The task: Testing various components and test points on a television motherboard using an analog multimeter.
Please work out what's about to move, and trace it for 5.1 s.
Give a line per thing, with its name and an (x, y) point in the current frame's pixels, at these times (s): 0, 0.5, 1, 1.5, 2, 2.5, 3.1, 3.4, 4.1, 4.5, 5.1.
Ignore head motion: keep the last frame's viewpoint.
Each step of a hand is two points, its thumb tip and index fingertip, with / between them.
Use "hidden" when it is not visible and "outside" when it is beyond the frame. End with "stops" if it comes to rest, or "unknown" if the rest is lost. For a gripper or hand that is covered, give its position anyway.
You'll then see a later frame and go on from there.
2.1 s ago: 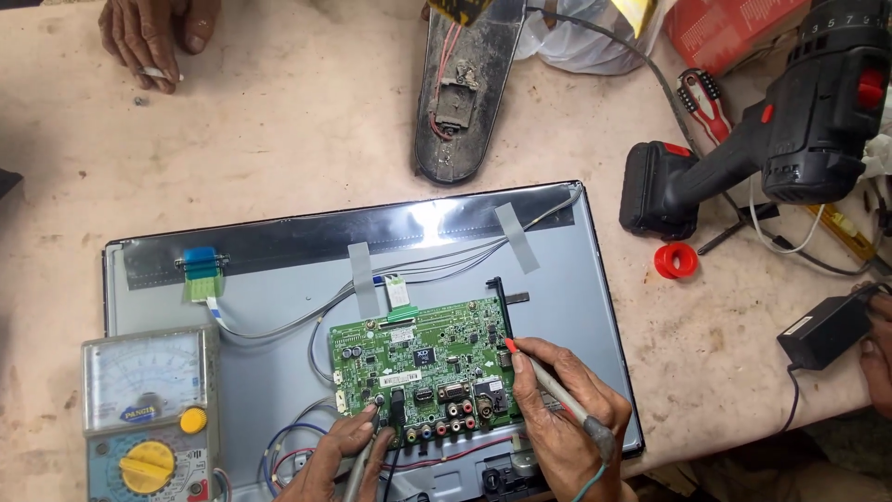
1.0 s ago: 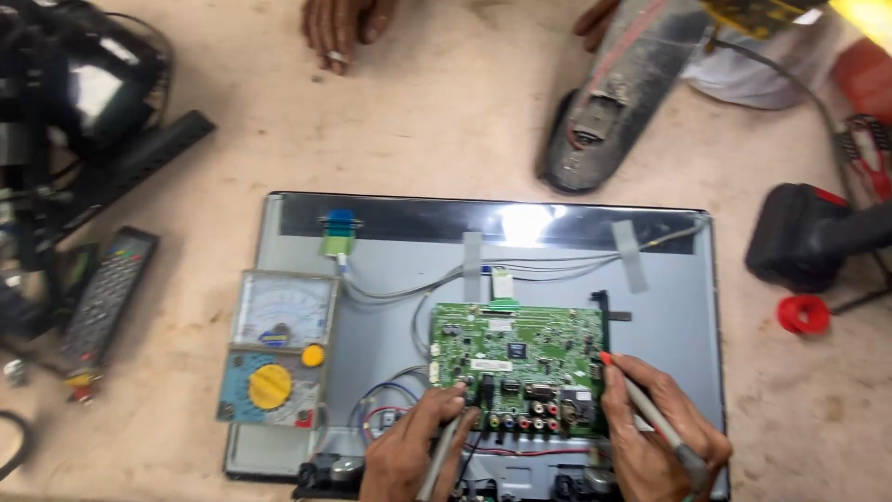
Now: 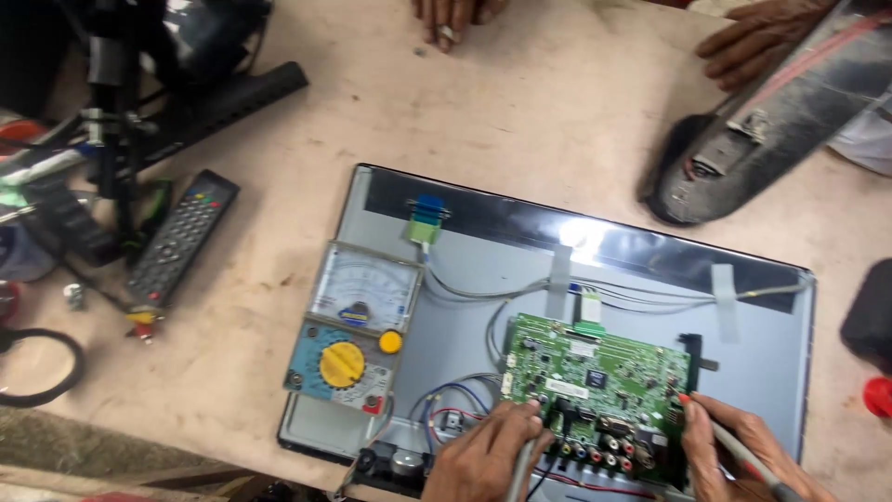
grey multimeter probe with red tip: (733, 446) (747, 469) (765, 498) (749, 498) (751, 486) (746, 473) (746, 474) (755, 482) outside outside outside
grey multimeter probe with black tip: (523, 464) (505, 469) (478, 450) (431, 428) (424, 448) (450, 455) (438, 451) (455, 452) (481, 459) stops
left hand: (553, 442)/(540, 415) (540, 448)/(532, 415) (507, 449)/(499, 418) (442, 444)/(443, 411) (447, 444)/(447, 427) (468, 461)/(472, 425) (456, 453)/(461, 428) (473, 460)/(476, 425) (515, 441)/(505, 419) stops
right hand: (691, 400)/(688, 393) (701, 415)/(693, 403) (728, 444)/(719, 427) (713, 445)/(709, 425) (712, 433)/(709, 416) (705, 424)/(710, 403) (710, 421)/(700, 406) (721, 427)/(704, 411) (732, 445)/(715, 427) (733, 448)/(718, 429) (722, 444)/(712, 429)

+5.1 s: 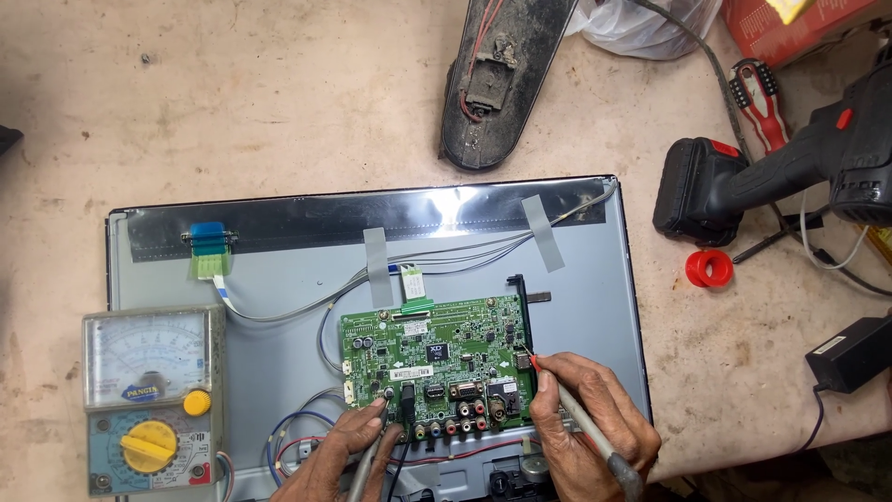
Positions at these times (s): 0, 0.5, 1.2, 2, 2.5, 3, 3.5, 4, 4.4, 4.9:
grey multimeter probe with red tip: (581, 417) (572, 407) (589, 374) (585, 393) (582, 405) (581, 406) (584, 402) (590, 378) (587, 401) (586, 395)
right hand: (548, 372)/(542, 360) (537, 361)/(532, 353) (562, 358)/(565, 350) (552, 367)/(553, 355) (547, 363)/(543, 354) (547, 360)/(542, 354) (545, 359)/(544, 351) (553, 365)/(557, 349) (548, 356)/(545, 349) (543, 359)/(544, 351)

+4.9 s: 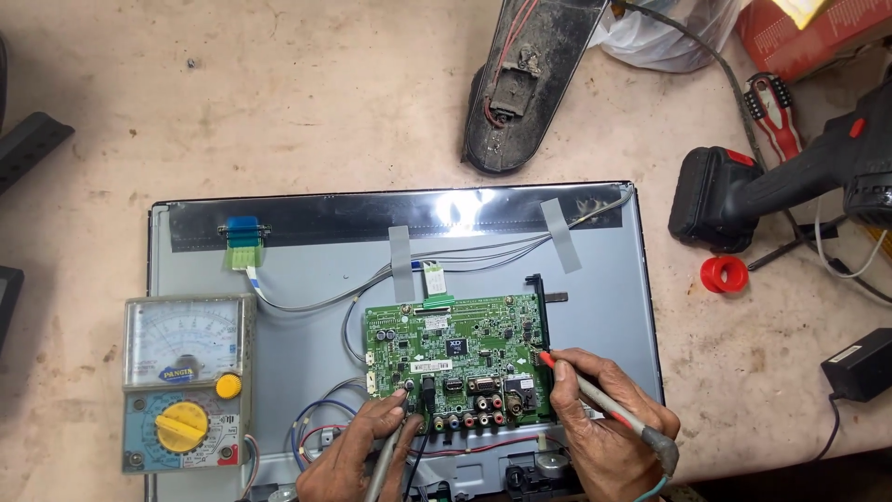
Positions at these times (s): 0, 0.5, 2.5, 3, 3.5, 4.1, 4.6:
grey multimeter probe with red tip: (604, 400) (607, 375) hidden hidden (602, 356) (615, 427) (626, 414)
grey multimeter probe with black tip: (385, 456) (400, 469) hidden hidden (406, 459) (391, 464) (406, 459)

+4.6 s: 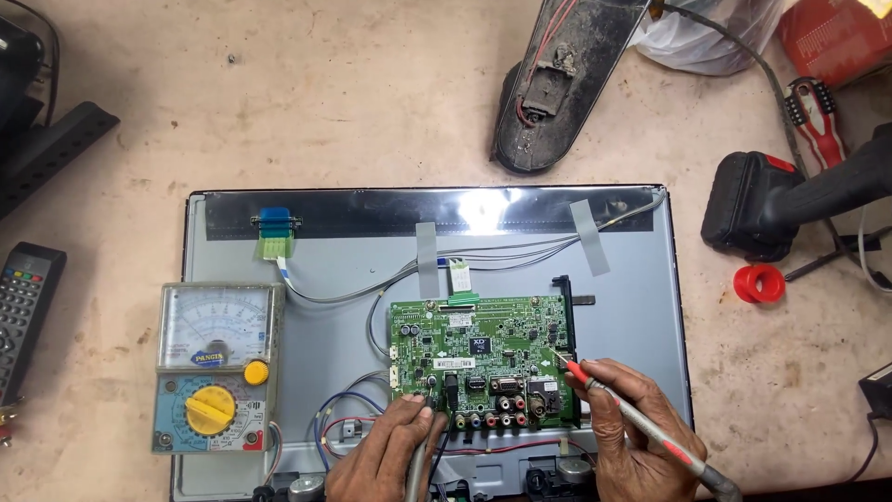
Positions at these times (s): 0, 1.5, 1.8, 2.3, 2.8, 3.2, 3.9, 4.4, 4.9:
grey multimeter probe with red tip: (647, 425) (581, 407) (609, 419) (614, 421) (614, 416) (613, 409) (614, 392) (613, 381) (619, 402)
grey multimeter probe with black tip: (417, 460) (422, 468) (405, 475) (404, 475) (406, 467) (407, 465) (424, 473) (425, 470) (432, 472)
right hand: (595, 383)/(590, 364) (535, 373)/(537, 364) (560, 381)/(556, 368) (562, 383)/(558, 368) (565, 380)/(556, 370) (562, 375)/(556, 364) (574, 367)/(570, 362) (571, 356)/(571, 353) (580, 372)/(568, 338)

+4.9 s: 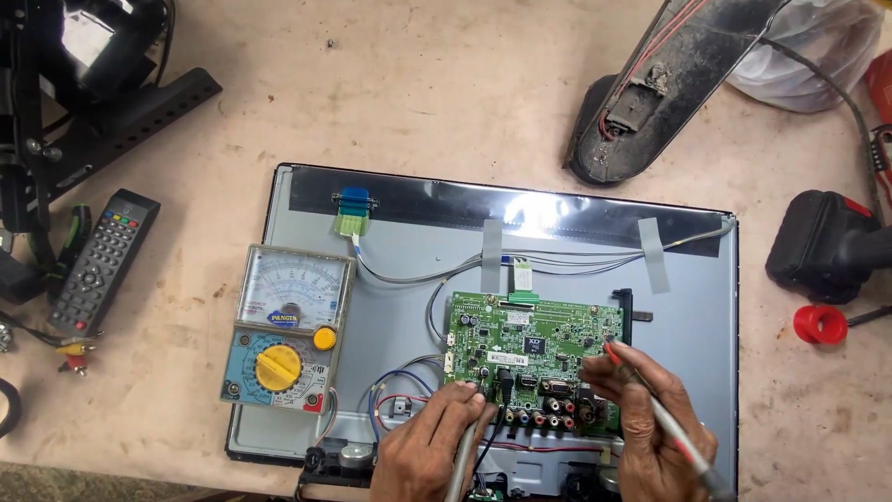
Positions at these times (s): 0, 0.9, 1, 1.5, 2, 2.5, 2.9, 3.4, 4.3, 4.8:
grey multimeter probe with red tip: (663, 418) (564, 419) (564, 419) (565, 418) (568, 416) (576, 415) (569, 416) (529, 427) (510, 406) (516, 405)
grey multimeter probe with black tip: (461, 460) (453, 464) (452, 464) (452, 463) (452, 461) (451, 470) (470, 468) (482, 480) (475, 474) (472, 477)
left hand: (493, 417)/(480, 402) (485, 420)/(471, 411) (486, 419)/(471, 410) (484, 420)/(471, 411) (485, 422)/(472, 411) (485, 417)/(473, 405) (478, 420)/(477, 421) (468, 425)/(481, 417) stops
right hand: (626, 383)/(615, 349) (529, 431)/(529, 376) (529, 432)/(529, 375) (531, 430)/(530, 376) (531, 427)/(532, 372) (541, 421)/(538, 367) (540, 420)/(531, 376) (496, 429)/(492, 386) (483, 416)/(467, 369) (485, 414)/(469, 366)

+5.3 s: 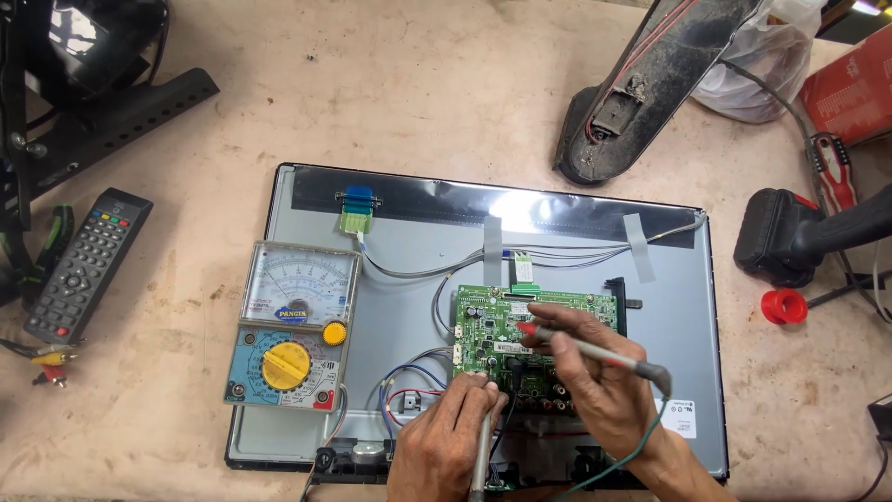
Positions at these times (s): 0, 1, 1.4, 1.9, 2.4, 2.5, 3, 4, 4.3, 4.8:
grey multimeter probe with red tip: (595, 351) (560, 348) (577, 348) (595, 350) (589, 342) (587, 346) (589, 344) (590, 330) (593, 328) (625, 332)
right hand: (555, 340)/(534, 311) (526, 346)/(513, 320) (542, 337)/(528, 322) (557, 337)/(539, 316) (548, 332)/(529, 312) (544, 337)/(528, 316) (543, 334)/(526, 316) (551, 322)/(535, 301) (553, 320)/(537, 300) (586, 309)/(564, 305)

